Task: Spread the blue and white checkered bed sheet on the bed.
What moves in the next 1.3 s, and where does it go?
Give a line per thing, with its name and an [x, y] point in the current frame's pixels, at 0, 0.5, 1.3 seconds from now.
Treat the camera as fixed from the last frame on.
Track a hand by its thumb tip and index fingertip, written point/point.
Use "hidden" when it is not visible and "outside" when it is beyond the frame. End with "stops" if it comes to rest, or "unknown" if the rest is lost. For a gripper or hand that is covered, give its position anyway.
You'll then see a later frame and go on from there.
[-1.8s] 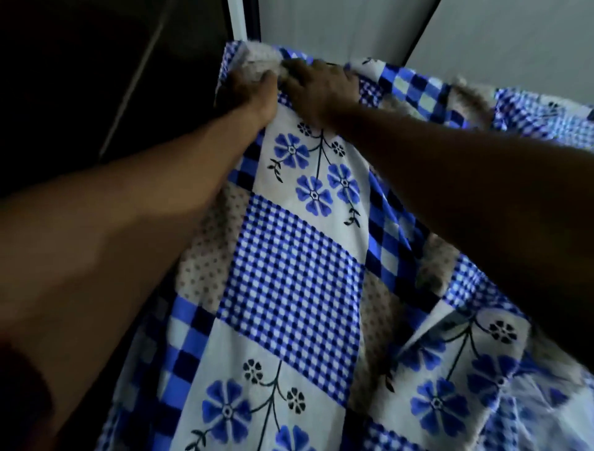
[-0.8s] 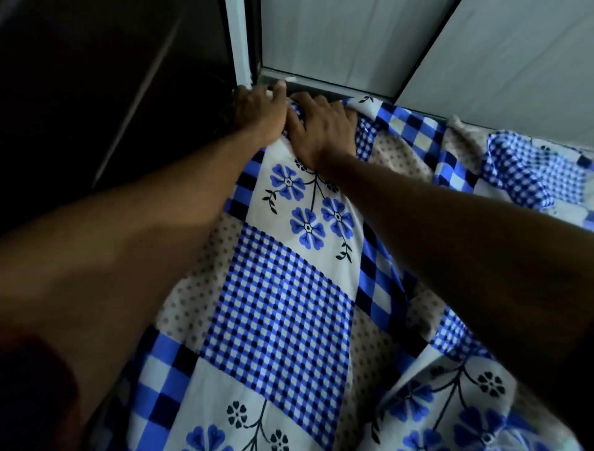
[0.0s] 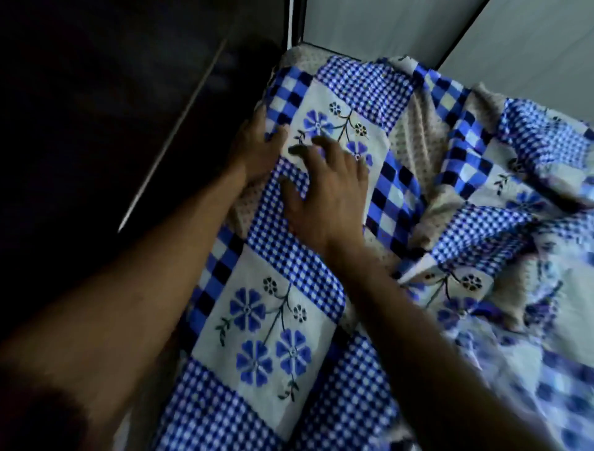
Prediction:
blue and white checkered bed sheet: [381, 251] [369, 412] outside
left hand: [285, 126]/[265, 110] outside outside
right hand: [286, 178]/[296, 155] outside outside

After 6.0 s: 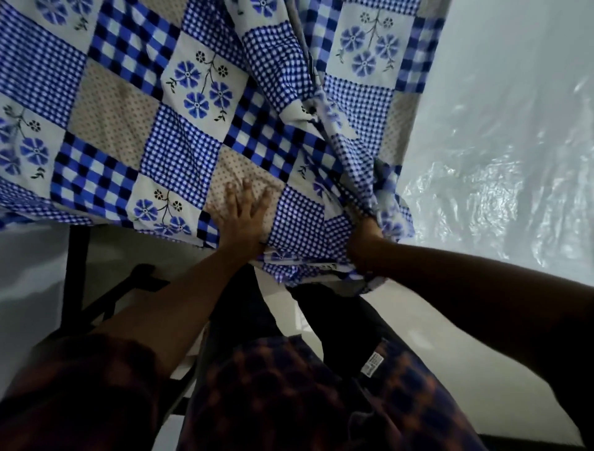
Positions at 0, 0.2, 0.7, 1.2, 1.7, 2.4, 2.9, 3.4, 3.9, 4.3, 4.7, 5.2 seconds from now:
blue and white checkered bed sheet: [213, 130] [225, 118] [224, 36] [243, 15] outside outside outside [394, 7] [399, 19] [403, 26] [383, 71] [418, 118]
left hand: [279, 242]/[263, 193] [278, 240]/[265, 185] [256, 69]/[235, 36] outside outside outside outside outside outside [414, 135]/[414, 112] [399, 171]/[391, 145] [420, 228]/[423, 198]

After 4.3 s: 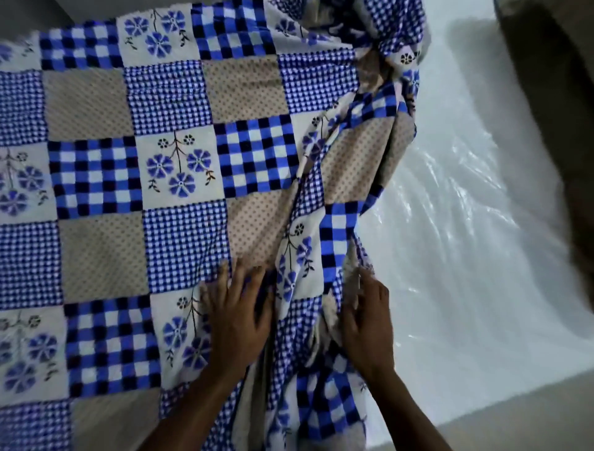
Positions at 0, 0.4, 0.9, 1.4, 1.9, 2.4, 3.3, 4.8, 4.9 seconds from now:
blue and white checkered bed sheet: [186, 214] [184, 271] [246, 303] [331, 309] [442, 308] [445, 316] [494, 267] [364, 138] [358, 144]
left hand: [269, 295]/[260, 266] [272, 347]/[256, 311] [335, 397]/[322, 353] [429, 385]/[402, 341] [501, 340]/[442, 308] [474, 370]/[469, 345] [585, 302]/[577, 284] [382, 87]/[347, 69] [380, 89]/[346, 70]
right hand: [348, 299]/[358, 268] [402, 319]/[398, 289] [426, 406]/[408, 362] [525, 339]/[546, 313] outside outside outside outside [435, 65]/[426, 62]

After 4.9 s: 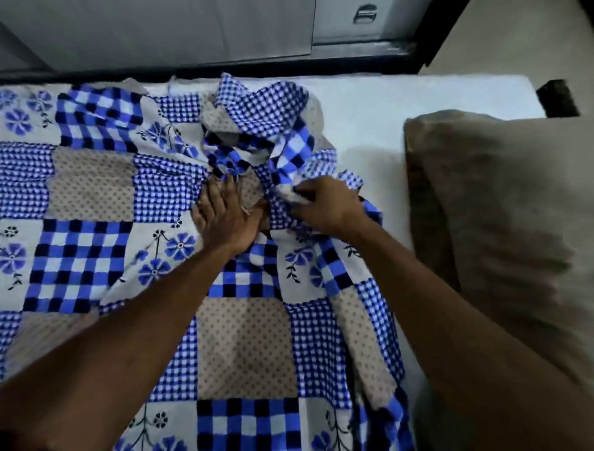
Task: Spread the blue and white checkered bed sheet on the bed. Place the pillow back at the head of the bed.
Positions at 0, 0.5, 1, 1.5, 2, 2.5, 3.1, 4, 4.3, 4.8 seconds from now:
blue and white checkered bed sheet: [200, 270] [204, 268] [225, 254] [236, 253] [216, 271] [214, 357] [223, 421] [289, 305] stops
stack of two beige pillows: [515, 242] [515, 242] [515, 242] [515, 242] [515, 242] [515, 242] [515, 242] [521, 320] [499, 313] [581, 316]
left hand: [259, 202]/[225, 175] [275, 200]/[258, 156] [294, 181]/[276, 146] [317, 166]/[297, 140] [325, 287]/[300, 259] outside outside outside/[493, 277] outside/[474, 276] outside
right hand: [294, 202]/[297, 191] [323, 155]/[330, 162] [363, 115]/[382, 96] [425, 100]/[440, 39] [363, 222]/[370, 199] outside outside outside outside outside

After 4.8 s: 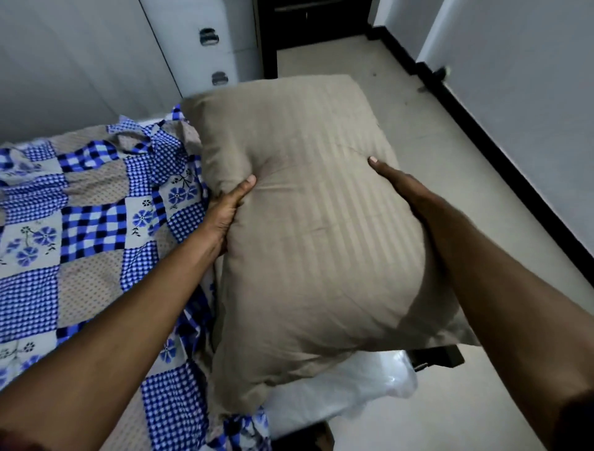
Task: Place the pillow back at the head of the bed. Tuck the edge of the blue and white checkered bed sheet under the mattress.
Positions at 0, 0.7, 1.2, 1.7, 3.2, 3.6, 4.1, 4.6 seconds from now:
blue and white checkered bed sheet: [102, 256] [102, 256] [102, 256] [138, 297] [179, 315] [198, 308] [219, 303] [229, 275]
stack of two beige pillows: [316, 228] [96, 183] [21, 302] [23, 281] stops
left hand: [256, 176]/[248, 181] outside outside [48, 339]/[60, 315] [243, 355]/[212, 344] [312, 361]/[297, 328] [349, 359]/[340, 341] [348, 293]/[347, 292]
right hand: [371, 157]/[367, 174] outside/[57, 93] outside/[9, 265] [144, 332]/[160, 303] [369, 362]/[374, 358] [396, 335]/[394, 330] [448, 366]/[444, 366] [363, 269]/[366, 262]

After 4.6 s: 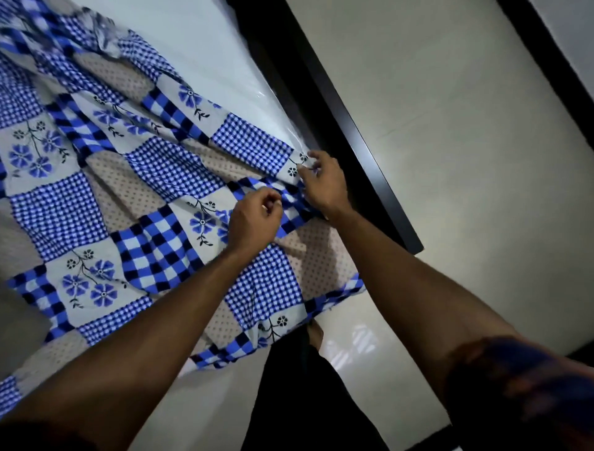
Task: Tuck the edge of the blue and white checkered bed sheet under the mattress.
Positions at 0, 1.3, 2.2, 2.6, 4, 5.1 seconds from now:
blue and white checkered bed sheet: [148, 205] [276, 31] outside outside outside outside
left hand: [278, 202]/[279, 201] [308, 89]/[303, 100] outside outside outside outside
right hand: [297, 171]/[304, 162] [344, 94]/[340, 97] outside outside outside outside

